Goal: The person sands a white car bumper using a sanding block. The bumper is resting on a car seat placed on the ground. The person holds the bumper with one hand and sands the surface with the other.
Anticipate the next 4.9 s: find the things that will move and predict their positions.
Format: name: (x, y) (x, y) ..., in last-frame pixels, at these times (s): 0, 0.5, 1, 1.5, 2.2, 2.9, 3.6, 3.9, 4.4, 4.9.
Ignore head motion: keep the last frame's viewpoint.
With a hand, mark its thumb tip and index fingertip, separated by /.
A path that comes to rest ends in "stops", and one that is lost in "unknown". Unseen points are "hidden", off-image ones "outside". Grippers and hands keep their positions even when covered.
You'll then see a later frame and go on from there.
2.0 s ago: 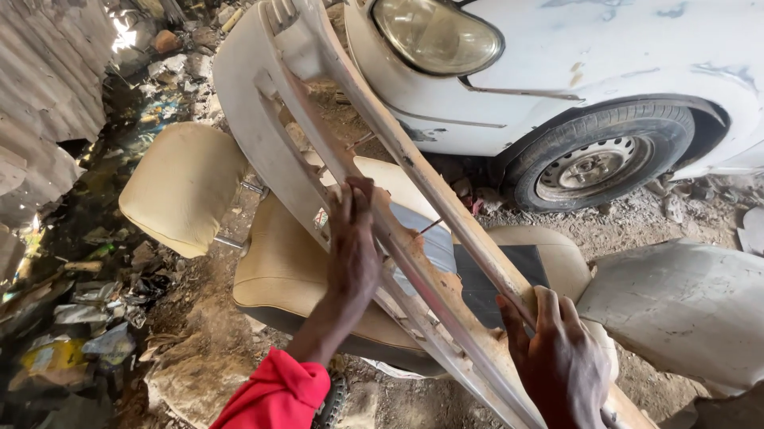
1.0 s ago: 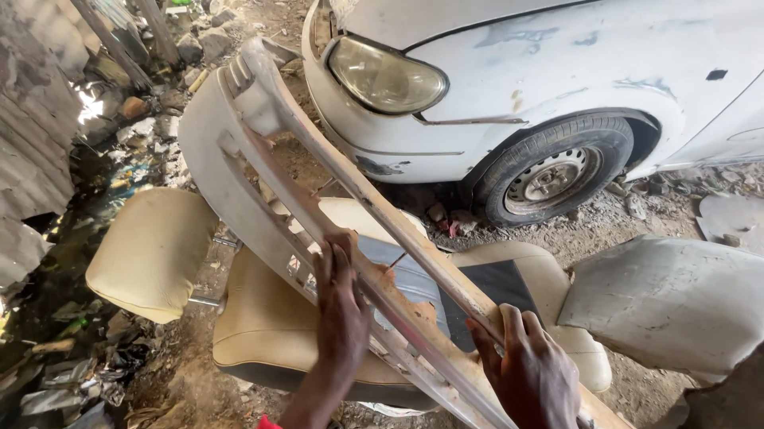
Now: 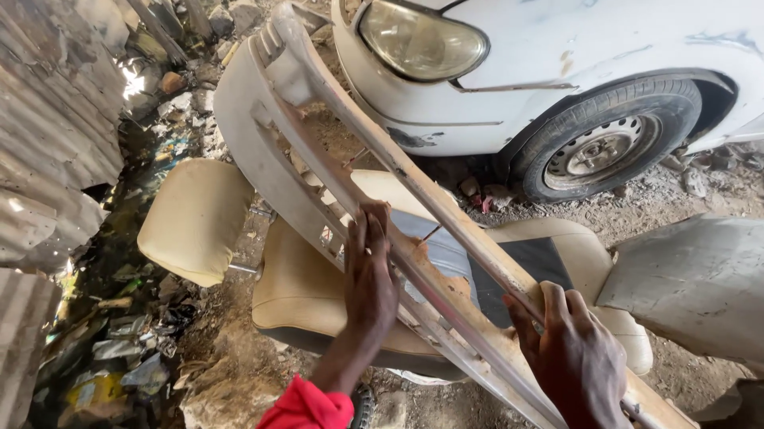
small brown sanding block: (375, 210) (377, 211) (364, 204) (377, 231) (394, 243) (386, 235) (375, 220) (401, 251) (390, 239) (380, 223)
left hand: (389, 268)/(369, 216) (391, 267)/(371, 215) (395, 266)/(362, 210) (382, 283)/(378, 233) (402, 289)/(395, 247) (389, 285)/(385, 239) (396, 278)/(376, 220) (399, 299)/(398, 256) (390, 284)/(392, 237) (384, 279)/(379, 228)

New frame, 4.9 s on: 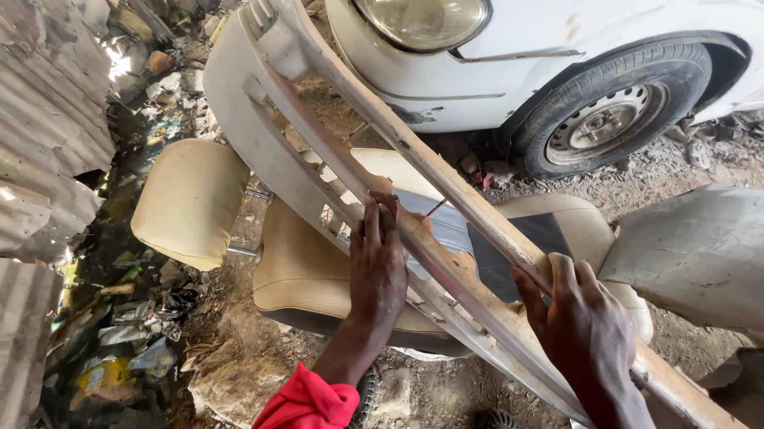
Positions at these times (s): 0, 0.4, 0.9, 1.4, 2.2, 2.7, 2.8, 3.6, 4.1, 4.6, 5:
small brown sanding block: (383, 199) (374, 196) (376, 198) (390, 204) (393, 197) (386, 198) (410, 224) (397, 217) (411, 232) (408, 235) (401, 229)
left hand: (389, 256)/(383, 205) (404, 251)/(372, 198) (391, 246)/(374, 202) (392, 253)/(392, 204) (390, 247)/(391, 200) (384, 248)/(389, 195) (404, 277)/(414, 225) (400, 263)/(401, 222) (419, 283)/(414, 230) (427, 263)/(408, 239) (419, 257)/(401, 226)

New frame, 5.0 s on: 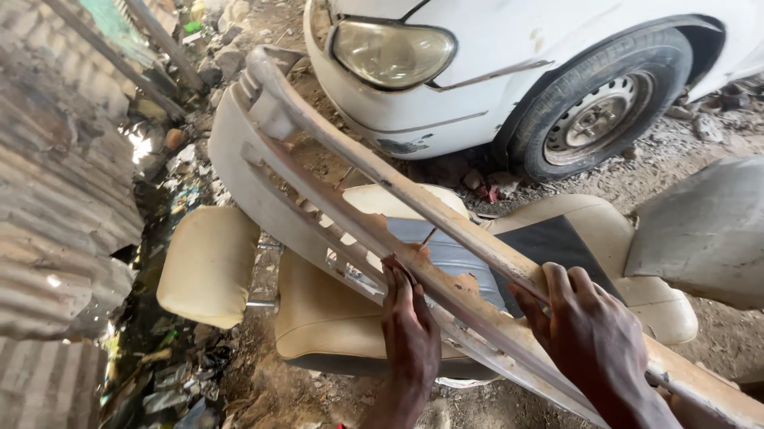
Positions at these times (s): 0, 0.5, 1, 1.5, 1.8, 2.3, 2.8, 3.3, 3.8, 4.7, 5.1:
small brown sanding block: (394, 263) (363, 243) (349, 229) (338, 221) (384, 248) (412, 257) (422, 272) (425, 271) (427, 271) (432, 265) (434, 264)
white car bumper: (439, 282) (437, 286) (435, 289) (435, 284) (438, 284) (442, 288) (446, 289) (450, 290) (452, 293) stops
left hand: (415, 287)/(394, 261) (385, 266)/(368, 242) (369, 248)/(357, 231) (356, 237)/(342, 220) (397, 280)/(381, 250) (413, 283)/(407, 253) (420, 293)/(422, 270) (422, 292)/(425, 277) (429, 295)/(426, 281) (428, 286)/(442, 276) (432, 285)/(434, 279)

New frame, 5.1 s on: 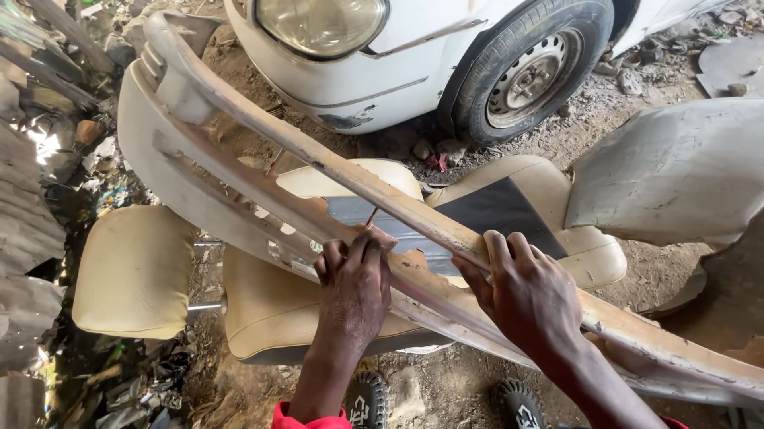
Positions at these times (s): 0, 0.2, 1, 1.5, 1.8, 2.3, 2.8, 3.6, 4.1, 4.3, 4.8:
small brown sanding block: (380, 238) (373, 244) (380, 251) (375, 250) (371, 247) (390, 256) (377, 255) (400, 255) (418, 260) stops
left hand: (380, 261)/(382, 254) (373, 269)/(367, 243) (382, 279)/(390, 253) (379, 275)/(382, 253) (374, 281)/(368, 252) (393, 291)/(401, 257) (391, 297)/(380, 272) (401, 297)/(396, 252) (407, 296)/(415, 275) (411, 304)/(428, 263) (410, 300)/(426, 267)

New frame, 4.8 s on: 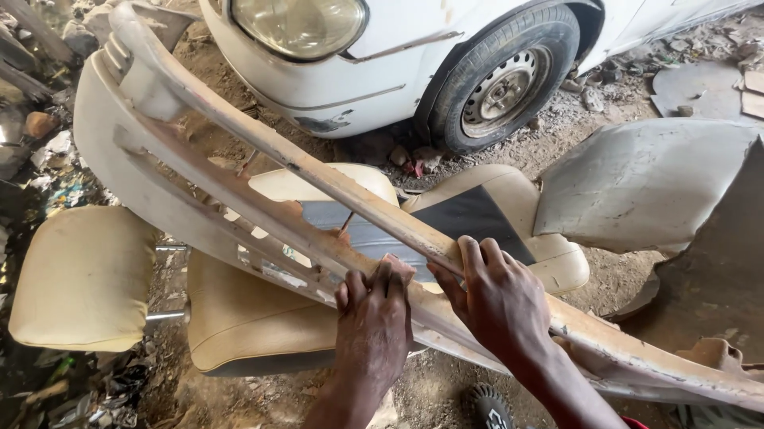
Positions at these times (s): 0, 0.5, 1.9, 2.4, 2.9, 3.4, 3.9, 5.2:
small brown sanding block: (398, 268) (394, 269) (396, 267) (392, 264) (384, 264) (393, 274) (368, 265) (347, 248)
left hand: (387, 307)/(404, 274) (391, 297)/(408, 277) (397, 292)/(411, 271) (389, 292)/(404, 269) (382, 293)/(398, 269) (388, 307)/(401, 278) (366, 314)/(364, 260) (381, 264)/(350, 259)
right hand: (435, 271)/(464, 258) (435, 272)/(464, 259) (436, 272)/(466, 261) (434, 272)/(465, 257) (434, 273)/(465, 263) (437, 273)/(466, 262) (435, 271)/(464, 259) (440, 257)/(464, 249)

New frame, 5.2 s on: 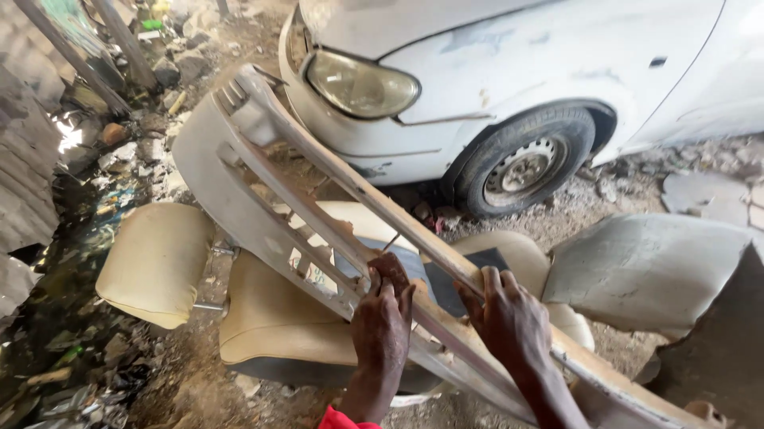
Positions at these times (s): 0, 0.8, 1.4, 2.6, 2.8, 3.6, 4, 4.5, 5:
small brown sanding block: (387, 268) (383, 299) (389, 291) (385, 298) (395, 301) (396, 291) (398, 290) (404, 302) (406, 297)
white car bumper: (412, 300) (420, 327) (423, 321) (424, 323) (428, 325) (430, 322) (430, 324) (437, 326) (438, 329)
left hand: (413, 286)/(387, 279) (406, 304)/(394, 304) (405, 294)/(386, 289) (411, 305)/(395, 305) (417, 317)/(395, 297) (416, 331)/(393, 292) (439, 341)/(396, 289) (408, 351)/(400, 305) (410, 339)/(403, 296)
right hand: (463, 288)/(484, 286) (452, 293)/(481, 301) (476, 299)/(503, 313) (467, 295)/(498, 315) (468, 294)/(500, 314) (470, 294)/(501, 313) stops

